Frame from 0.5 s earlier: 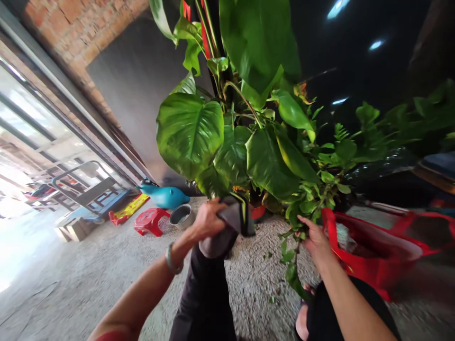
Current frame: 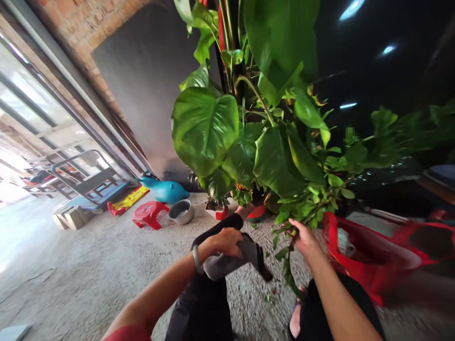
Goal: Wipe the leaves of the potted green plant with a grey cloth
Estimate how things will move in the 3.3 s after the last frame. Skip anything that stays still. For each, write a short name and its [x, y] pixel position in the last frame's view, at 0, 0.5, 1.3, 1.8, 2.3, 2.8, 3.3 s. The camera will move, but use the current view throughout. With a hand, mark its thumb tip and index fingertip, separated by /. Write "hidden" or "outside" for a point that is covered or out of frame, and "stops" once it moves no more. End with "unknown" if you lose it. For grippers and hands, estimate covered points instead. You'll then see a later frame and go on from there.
grey cloth with yellow edge: [238, 256] [237, 232] [271, 180] [269, 249] [265, 265] [257, 279] [258, 266]
left hand: [240, 252]/[238, 249] [238, 228]/[233, 230] [259, 190]/[266, 182] [269, 255]/[270, 243] [256, 250]/[263, 230] [242, 255]/[253, 226] [231, 222]/[230, 210]

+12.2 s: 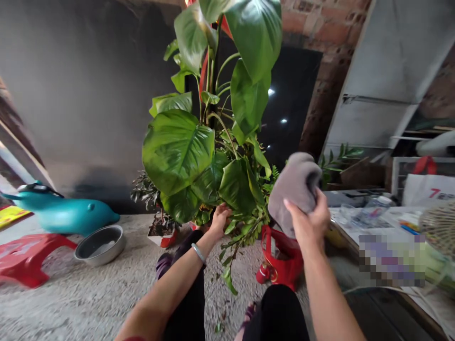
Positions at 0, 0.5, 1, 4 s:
grey cloth with yellow edge: [294, 192] [272, 189] [257, 218] [238, 195]
left hand: [233, 209]/[229, 205] [230, 208]/[224, 216] unknown
right hand: [281, 201]/[302, 189] [276, 196]/[290, 174] [265, 215]/[271, 194] [244, 195]/[251, 189]

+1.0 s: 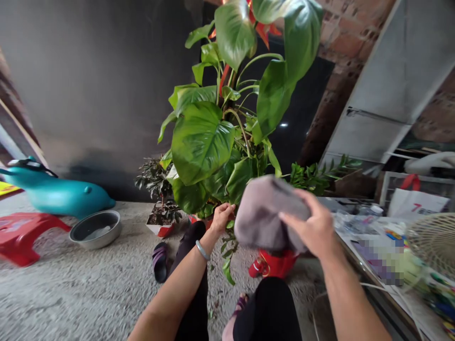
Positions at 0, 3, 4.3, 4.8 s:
grey cloth with yellow edge: [270, 214] [249, 192] [214, 235] [193, 225]
right hand: [279, 212]/[285, 193] [255, 192]/[262, 187] [225, 221]/[229, 206] [205, 227]/[205, 217]

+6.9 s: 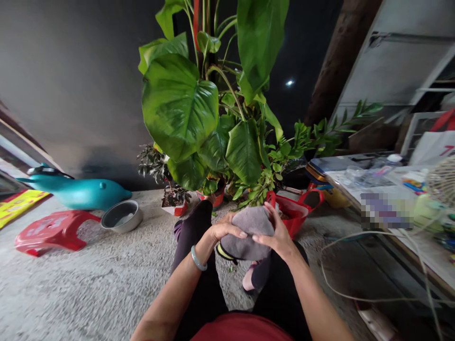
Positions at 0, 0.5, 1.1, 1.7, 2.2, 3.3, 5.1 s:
grey cloth with yellow edge: [248, 234] [251, 243] [280, 208] [292, 191] [248, 206] [250, 161] [229, 139]
left hand: [248, 237]/[250, 225] [245, 216]/[245, 218] [240, 175]/[235, 178] [223, 179]/[222, 184] [213, 174]/[212, 181] [217, 177]/[216, 181] [193, 181]/[191, 184]
right hand: [253, 235]/[262, 205] [263, 230]/[260, 221] [304, 192]/[297, 199] [309, 190]/[304, 189] [259, 193]/[261, 195] [258, 158]/[262, 155] [224, 158]/[238, 149]

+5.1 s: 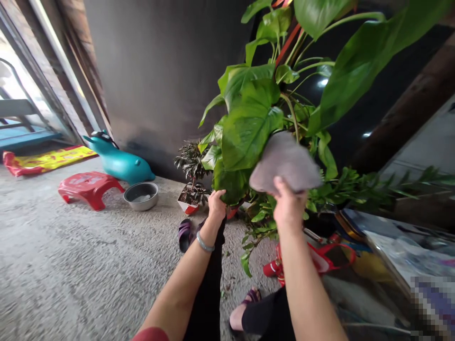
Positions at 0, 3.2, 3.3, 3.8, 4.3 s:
grey cloth with yellow edge: [286, 165] [368, 247] [339, 235] [365, 253] [302, 296]
right hand: [276, 182]/[289, 176] [352, 241]/[365, 247] [333, 228]/[341, 230] [359, 251]/[373, 260] [309, 291]/[315, 285]

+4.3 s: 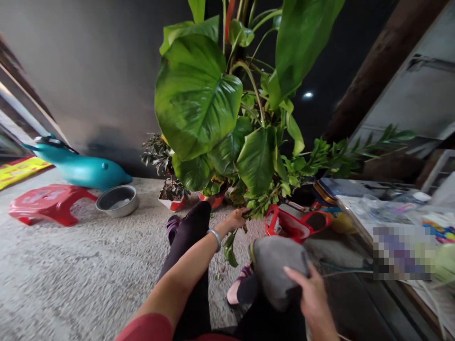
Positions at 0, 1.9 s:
grey cloth with yellow edge: [279, 268] [258, 208]
left hand: [248, 224]/[251, 210] [226, 164]/[225, 171]
right hand: [285, 263]/[292, 256] [256, 207]/[268, 204]

